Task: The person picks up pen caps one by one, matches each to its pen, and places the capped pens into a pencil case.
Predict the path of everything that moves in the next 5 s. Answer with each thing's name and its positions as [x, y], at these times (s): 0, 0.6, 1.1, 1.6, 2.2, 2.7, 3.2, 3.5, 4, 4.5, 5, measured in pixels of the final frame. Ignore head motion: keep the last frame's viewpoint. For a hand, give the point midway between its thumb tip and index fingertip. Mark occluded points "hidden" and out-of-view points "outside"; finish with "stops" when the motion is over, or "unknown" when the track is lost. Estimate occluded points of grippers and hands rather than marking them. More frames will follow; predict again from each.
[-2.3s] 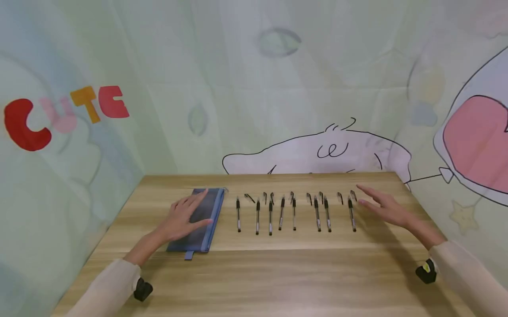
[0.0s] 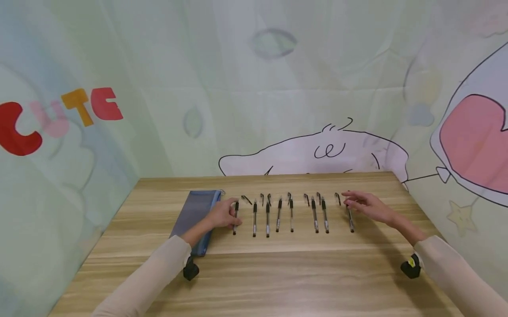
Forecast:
right hand: [334, 198] [333, 197] [327, 196] [304, 194] [282, 188] [256, 186] [241, 194] [240, 200] [237, 198] [232, 196] [235, 191]

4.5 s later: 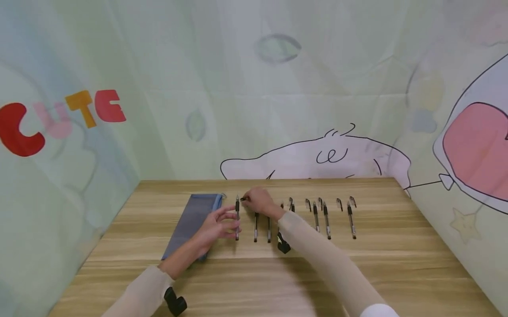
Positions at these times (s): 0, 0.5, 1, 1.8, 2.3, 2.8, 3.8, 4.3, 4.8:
black gel pen: [237, 219] [243, 218] [254, 220] [268, 223] [270, 224] [270, 222] [271, 220] [271, 217] [260, 217]
clear pen cap with black clip: [244, 199] [249, 196] [270, 191] [279, 191] [274, 194] [274, 197] [273, 203] [272, 197] [262, 198]
left hand: [229, 213] [234, 212] [244, 213] [259, 215] [262, 215] [263, 214] [264, 214] [262, 213] [252, 214]
right hand: [233, 200] [236, 195] [258, 188] [267, 186] [263, 189] [264, 192] [264, 197] [264, 193] [273, 196]

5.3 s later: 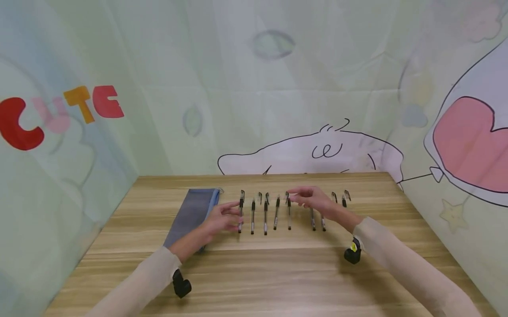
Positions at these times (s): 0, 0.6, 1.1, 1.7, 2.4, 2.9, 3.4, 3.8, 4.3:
left hand: [232, 210] [227, 215] [227, 216] [237, 208] [247, 217] [244, 213] [240, 212] stops
right hand: [281, 194] [288, 197] [290, 197] [293, 199] [293, 199] [291, 199] [288, 199] [289, 198] [283, 197]

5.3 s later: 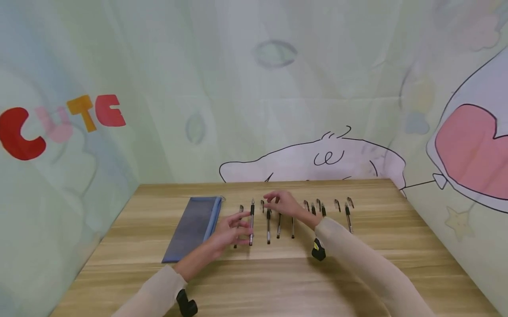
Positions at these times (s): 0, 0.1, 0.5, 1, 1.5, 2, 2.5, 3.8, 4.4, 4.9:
black gel pen: [252, 224] [252, 224] [254, 224] [254, 224] [253, 224] [257, 224] [264, 225] stops
clear pen cap with black clip: [263, 205] [263, 205] [262, 204] [260, 204] [260, 201] [267, 195] [277, 193] [272, 200] stops
left hand: [242, 219] [243, 219] [245, 220] [245, 220] [244, 221] [248, 222] [255, 221] stops
right hand: [256, 200] [254, 200] [250, 200] [249, 203] [248, 200] [256, 193] [265, 190] [261, 196] [260, 199] [257, 199]

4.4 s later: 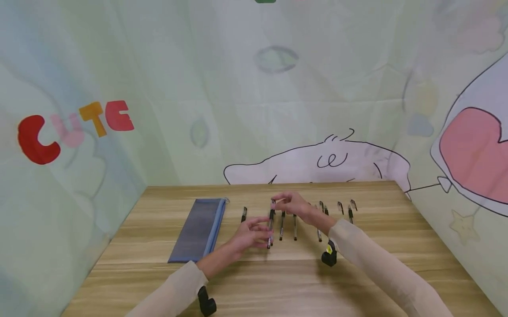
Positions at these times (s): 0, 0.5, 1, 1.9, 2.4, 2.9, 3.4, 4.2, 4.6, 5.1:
black gel pen: [270, 227] [269, 228] [266, 229] [265, 231] [265, 231] [267, 225] [255, 224] stops
clear pen cap with black clip: [273, 205] [271, 204] [269, 206] [268, 208] [269, 208] [268, 204] [257, 206] stops
left hand: [262, 224] [260, 224] [258, 226] [257, 229] [257, 228] [257, 223] [247, 224] [250, 229] [250, 223] [260, 217]
right hand: [263, 201] [260, 201] [258, 203] [257, 206] [259, 206] [262, 202] [276, 207] [290, 208] [294, 209] [297, 210]

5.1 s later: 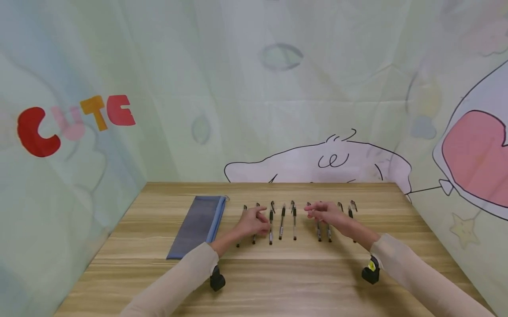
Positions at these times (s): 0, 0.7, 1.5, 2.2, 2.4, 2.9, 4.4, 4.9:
black gel pen: [271, 227] [271, 226] [264, 221] [260, 220] [260, 219] [260, 221] [260, 222] [266, 222]
clear pen cap with black clip: [273, 206] [273, 206] [273, 206] [273, 206] [273, 206] [273, 206] [274, 199] [281, 197]
right hand: [297, 210] [299, 211] [297, 210] [289, 203] [285, 200] [273, 196] [263, 197] [271, 195]

